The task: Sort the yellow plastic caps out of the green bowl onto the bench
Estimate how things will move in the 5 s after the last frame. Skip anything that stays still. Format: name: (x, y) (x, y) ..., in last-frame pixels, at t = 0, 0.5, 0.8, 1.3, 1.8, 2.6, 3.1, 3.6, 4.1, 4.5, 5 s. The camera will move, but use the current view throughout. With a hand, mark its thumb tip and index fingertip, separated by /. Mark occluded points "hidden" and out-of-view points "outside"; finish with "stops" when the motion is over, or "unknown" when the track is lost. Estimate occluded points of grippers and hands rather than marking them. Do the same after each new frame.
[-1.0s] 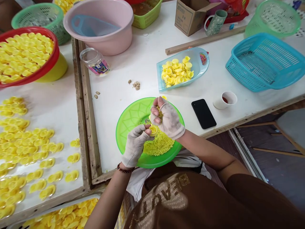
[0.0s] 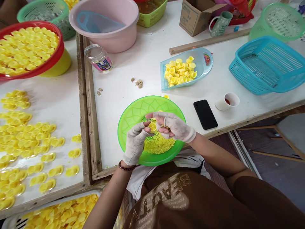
yellow plastic cap: (153, 127) (108, 129) (97, 134) (81, 142) (68, 149) stops
yellow plastic cap: hidden (157, 116) (157, 116) (157, 116) (155, 116) (155, 128) (147, 126) (151, 128) (147, 128) (147, 127) (150, 129)
left hand: (150, 128)/(149, 124) (98, 133)/(99, 133) unknown
right hand: (156, 118)/(148, 120) (158, 125)/(158, 129) (152, 131)/(154, 135) (151, 149)/(155, 146) (165, 111)/(165, 117) (162, 102)/(161, 113) (157, 131)/(159, 134) (158, 122)/(155, 122) (154, 132)/(152, 131) (159, 134)/(156, 138) (157, 128)/(154, 128)

